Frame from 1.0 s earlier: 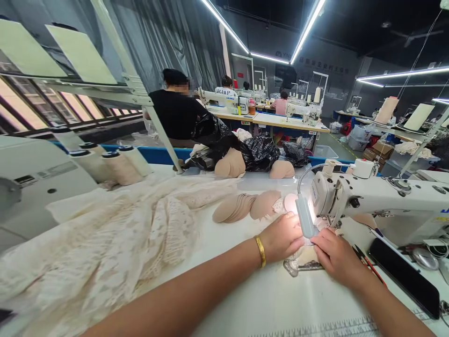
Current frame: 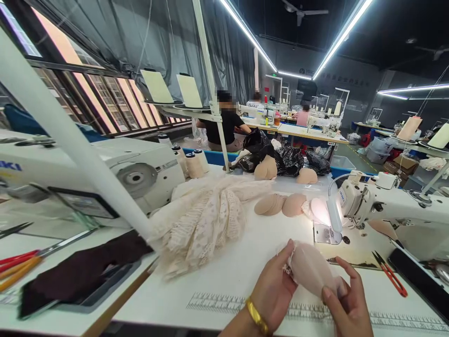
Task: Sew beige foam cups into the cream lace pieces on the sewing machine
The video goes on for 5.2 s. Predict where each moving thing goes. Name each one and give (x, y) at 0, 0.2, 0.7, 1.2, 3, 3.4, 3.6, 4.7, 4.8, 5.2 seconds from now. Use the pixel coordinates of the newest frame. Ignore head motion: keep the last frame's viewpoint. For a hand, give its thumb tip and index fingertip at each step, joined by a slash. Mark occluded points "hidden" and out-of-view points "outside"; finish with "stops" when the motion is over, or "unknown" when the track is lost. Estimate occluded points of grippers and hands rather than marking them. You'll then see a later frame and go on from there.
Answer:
beige foam cup with cream lace: (314, 270) (312, 267) (328, 287) (327, 262) (332, 253) (335, 249) (336, 246) (329, 247) (330, 247) (332, 245)
left hand: (294, 239)/(300, 247) (305, 245)/(309, 248) (314, 300)/(317, 311) (315, 264)/(320, 273) (320, 242)/(324, 246) (324, 235)/(322, 241) (324, 233)/(323, 241) (318, 255)/(321, 251) (314, 246)/(318, 249) (318, 239)/(325, 246)
right hand: (328, 282)/(336, 259) (328, 282)/(336, 260) (333, 262)/(331, 270) unknown

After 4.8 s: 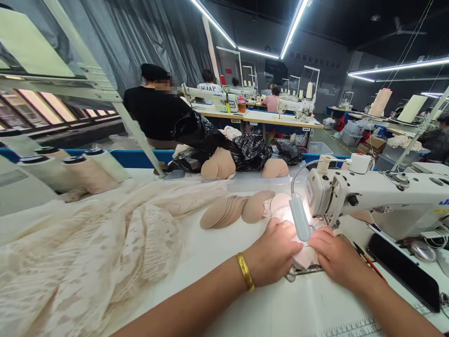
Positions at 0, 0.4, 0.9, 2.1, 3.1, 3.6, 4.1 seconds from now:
beige foam cup with cream lace: (307, 251) (309, 247) (310, 244) (309, 248) (294, 227) (303, 249) (306, 251)
beige foam cup with cream lace: (279, 206) (279, 206) (279, 206) (279, 206) (278, 210) (271, 221) (271, 221)
left hand: (287, 255)/(291, 258) (292, 244)/(301, 250) (296, 242)/(299, 249) (297, 262)/(297, 270) (274, 224)/(282, 220) unknown
right hand: (324, 249)/(311, 253) (325, 246)/(311, 247) (326, 238)/(317, 237) (325, 255)/(318, 264) (321, 245)/(312, 248) (320, 245)/(311, 246) (321, 245)/(314, 250)

